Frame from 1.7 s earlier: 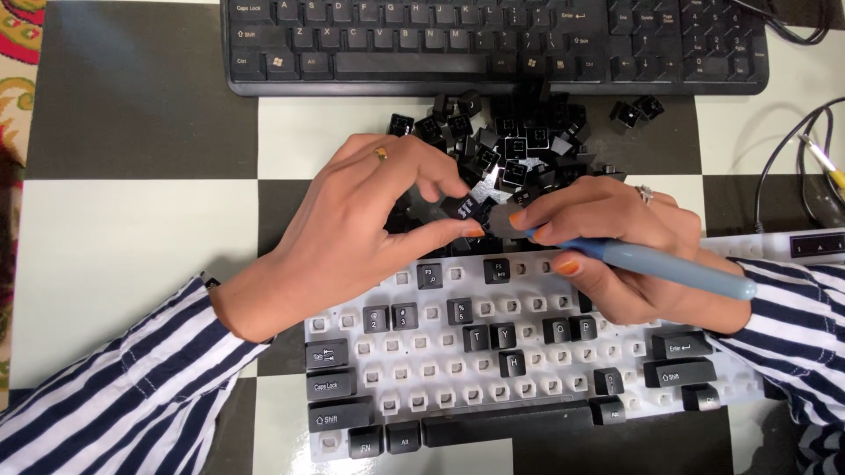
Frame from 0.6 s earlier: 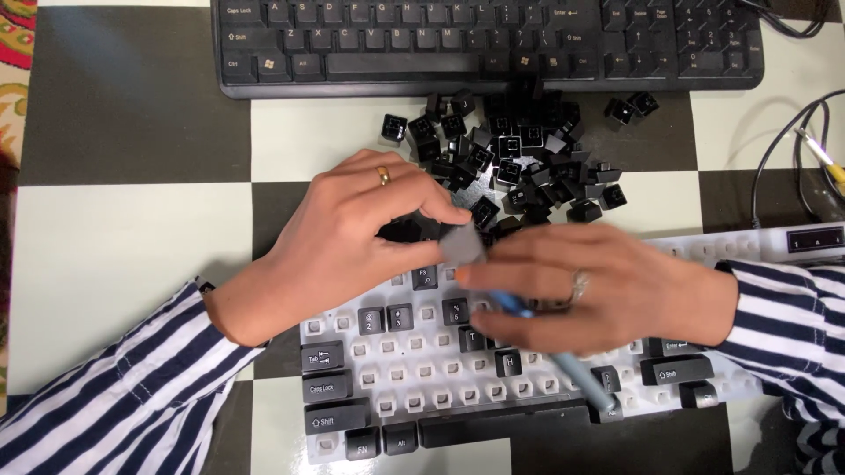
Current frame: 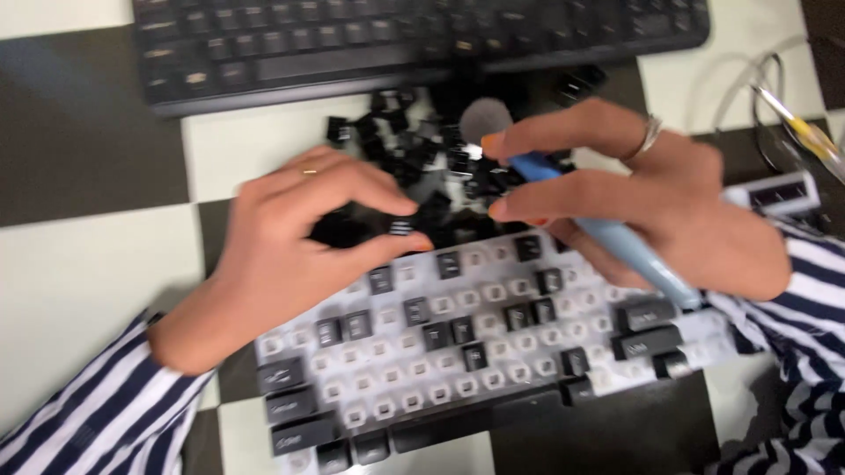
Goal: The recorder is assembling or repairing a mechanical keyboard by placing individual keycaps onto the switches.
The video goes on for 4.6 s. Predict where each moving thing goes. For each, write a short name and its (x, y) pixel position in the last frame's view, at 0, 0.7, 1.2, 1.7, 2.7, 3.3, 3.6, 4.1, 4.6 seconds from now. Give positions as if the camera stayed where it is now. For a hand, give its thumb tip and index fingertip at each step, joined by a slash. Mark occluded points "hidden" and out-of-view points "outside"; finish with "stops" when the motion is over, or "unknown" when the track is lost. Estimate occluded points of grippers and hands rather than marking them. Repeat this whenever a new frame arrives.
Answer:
blue-handled cleaning brush: (584, 211) (820, 241) (782, 256) (770, 257) (808, 226) (765, 236) (762, 236) (760, 238) (767, 235)
black Print Screen keycap: (401, 226) (762, 230) (711, 248) (710, 242) (736, 194) (697, 201) stops
left hand: (418, 243)/(398, 205) (759, 251)/(784, 218) (713, 260)/(691, 241) (715, 253)/(703, 234) (666, 207)/(735, 163) (708, 205)/(724, 172) (706, 203)/(723, 175) (706, 204)/(733, 170) (696, 204)/(715, 174)
right hand: (550, 214)/(515, 208) (753, 246)/(754, 214) (725, 274)/(723, 228) (711, 268)/(716, 231) (729, 220)/(741, 180) (696, 231)/(705, 196) (694, 229)/(709, 193) (701, 234)/(710, 200) (703, 229)/(714, 194)

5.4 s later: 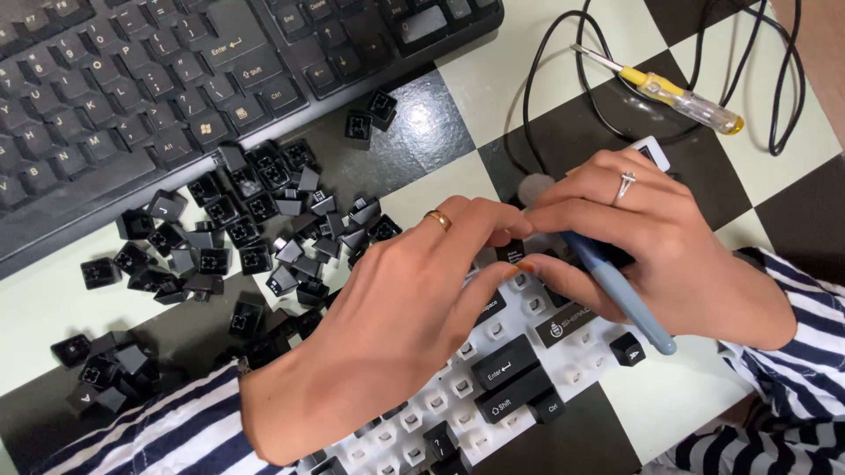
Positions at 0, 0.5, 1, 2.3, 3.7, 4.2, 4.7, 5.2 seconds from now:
blue-handled cleaning brush: (598, 265) (596, 266) (599, 266) (628, 262) (612, 280) (606, 285) (538, 277) (536, 316)
black Print Screen keycap: (511, 251) (510, 248) (508, 248) (508, 245) (495, 235) stops
left hand: (513, 271)/(514, 222) (505, 267)/(517, 221) (505, 267)/(518, 223) (502, 268)/(502, 225) (467, 285)/(498, 236) (295, 353)/(298, 313) (212, 374)/(211, 336) (237, 374)/(205, 307)
right hand: (534, 265)/(533, 226) (531, 269)/(530, 224) (534, 262)/(530, 225) (574, 235)/(548, 224) (571, 259)/(540, 247) (553, 251)/(487, 233) (488, 274)/(440, 234) (474, 326)/(443, 278)

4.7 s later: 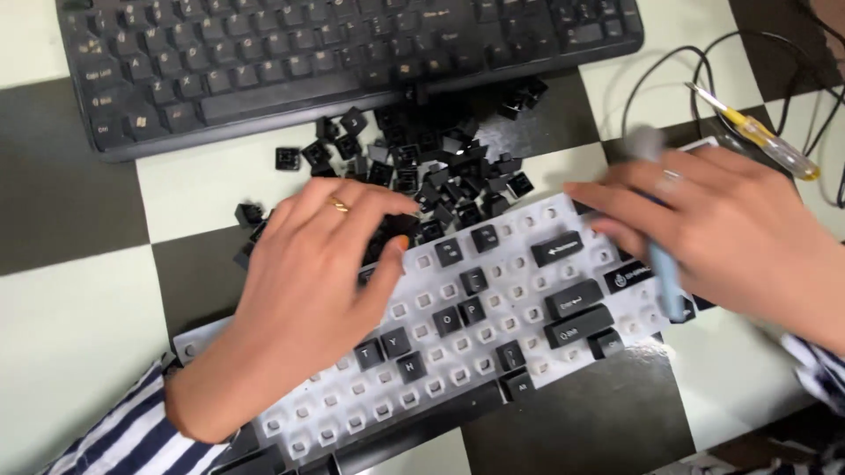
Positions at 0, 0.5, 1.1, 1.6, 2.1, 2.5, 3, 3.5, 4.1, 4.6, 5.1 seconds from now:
blue-handled cleaning brush: (657, 227) (656, 252) (485, 182) (480, 213) (476, 229) (480, 298) (483, 301) (490, 280) (490, 301) (500, 262) (499, 272)
black F12 keycap: hidden hidden (426, 189) (420, 199) (406, 217) (393, 207) (398, 217) (394, 217) (399, 219) (401, 221) (401, 234)
left hand: (397, 243)/(405, 212) (400, 256)/(404, 190) (400, 253)/(392, 181) (407, 239)/(385, 178) (398, 244)/(394, 210) (376, 229)/(381, 197) (385, 235)/(393, 211) (389, 239)/(389, 209) (389, 237)/(396, 213) (392, 243)/(391, 212) (402, 262)/(372, 228)
right hand: (607, 225)/(577, 184) (592, 262)/(573, 219) (443, 207)/(422, 178) (428, 210)/(428, 184) (422, 233)/(424, 207) (453, 380)/(426, 277) (432, 362)/(439, 277) (434, 343)/(451, 257) (434, 353)/(446, 267) (445, 328)/(456, 248) (448, 339)/(454, 255)

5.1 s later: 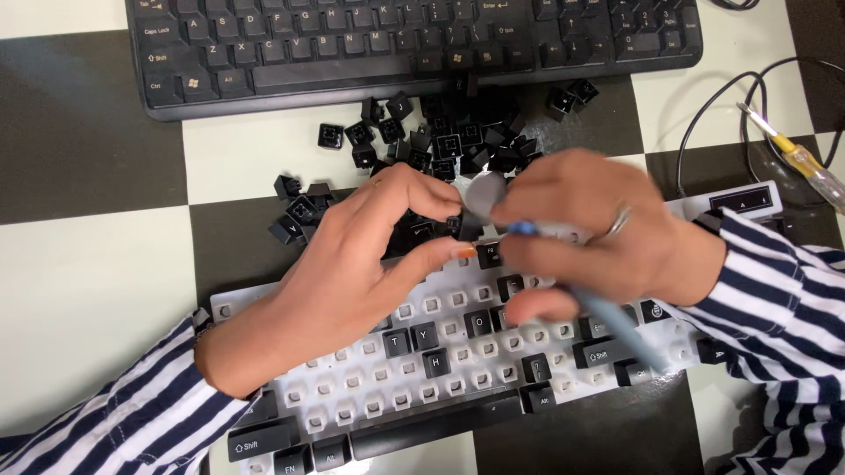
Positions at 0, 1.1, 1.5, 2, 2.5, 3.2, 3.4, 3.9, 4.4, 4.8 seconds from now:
blue-handled cleaning brush: (565, 274) (568, 299) (578, 316) (540, 300) (570, 328) (624, 301) (721, 242) (614, 224) (610, 215) (629, 225)
black F12 keycap: (466, 226) (451, 225) (456, 235) (458, 238) (461, 241) (466, 254) (474, 264) (484, 268) (486, 265) (484, 259)
left hand: (463, 254)/(439, 216) (454, 247)/(457, 212) (463, 258)/(460, 215) (458, 257)/(452, 223) (470, 269)/(445, 230) (479, 291)/(453, 240) (483, 302)/(465, 254) (487, 298)/(483, 259) (484, 295)/(484, 258) (482, 281)/(491, 246)
right hand: (506, 336)/(518, 253) (498, 349)/(511, 266) (501, 368)/(515, 277) (476, 334)/(496, 269) (496, 366)/(507, 281) (544, 348)/(538, 269) (658, 275)/(626, 247) (569, 231)/(607, 225) (565, 232)/(601, 226) (569, 238)/(604, 227)

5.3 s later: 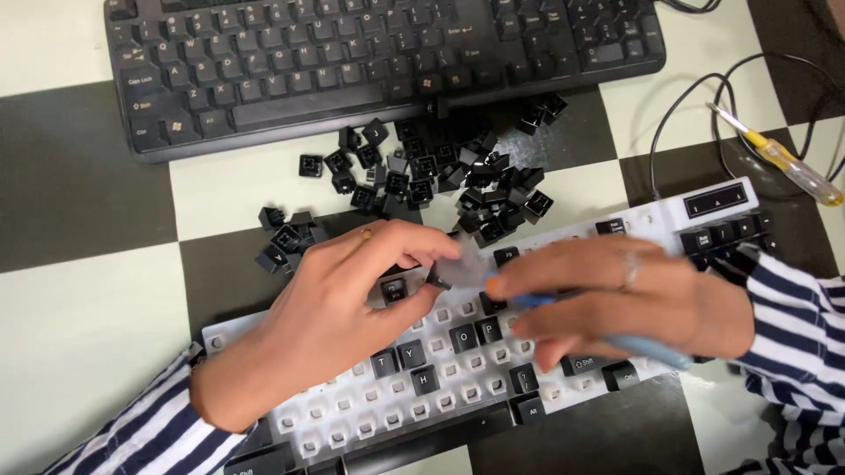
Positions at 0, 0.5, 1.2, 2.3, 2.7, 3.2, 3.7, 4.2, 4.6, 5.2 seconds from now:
blue-handled cleaning brush: (570, 314) (569, 335) (655, 222) (652, 198) (566, 122) (593, 150) (584, 169) (689, 191) (684, 268) (478, 424)
black F12 keycap: (440, 274) (443, 275) (578, 220) (581, 231) stops
black E keycap: hidden hidden hidden hidden hidden (536, 177) (520, 181) (528, 148) (515, 170) (341, 342)
left hand: (431, 294)/(448, 248) (433, 293)/(447, 247) (576, 253)/(606, 178) (552, 215)/(565, 172) (523, 162)/(539, 133) (540, 189)/(528, 151) (538, 199)/(528, 155) (528, 178)/(529, 114) (508, 203)/(519, 114) (334, 374)/(332, 289)
right hand: (544, 369)/(527, 316) (527, 379)/(512, 329) (605, 235)/(598, 196) (606, 221)/(581, 180) (562, 133)/(555, 106) (551, 162)/(544, 168) (538, 189)/(544, 179) (658, 173)/(620, 181) (653, 300)/(614, 224) outside/(418, 429)

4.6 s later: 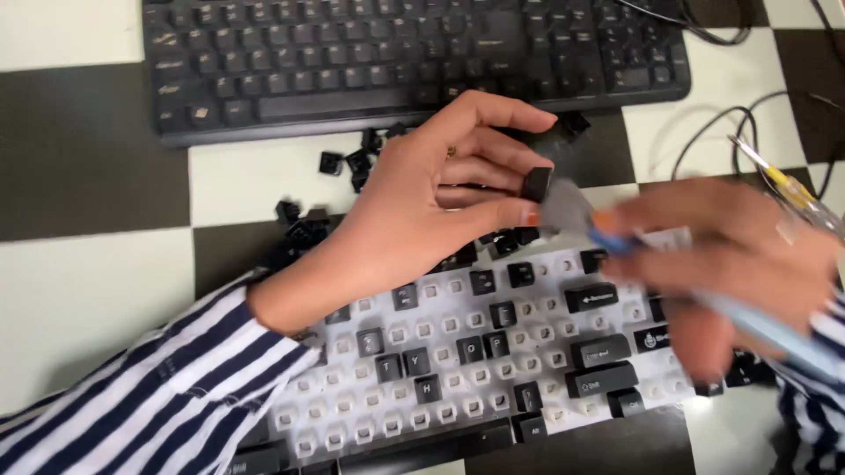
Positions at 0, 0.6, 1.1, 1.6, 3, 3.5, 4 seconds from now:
blue-handled cleaning brush: (700, 293) (483, 435) (425, 429) (424, 407) (425, 439) (422, 420) (452, 403)
black E keycap: (536, 183) (351, 341) (315, 380) (313, 362) (313, 379) (315, 382) (298, 369)
left hand: (526, 215)/(544, 129) (341, 373)/(346, 288) (313, 413)/(310, 343) (316, 389)/(297, 331) (315, 410)/(301, 349) (316, 413)/(305, 358) (296, 383)/(301, 354)
right hand: (667, 322)/(631, 244) outside/(422, 435) outside/(403, 429) (390, 458)/(402, 412) outside/(398, 439) (382, 456)/(397, 421) (403, 443)/(430, 377)

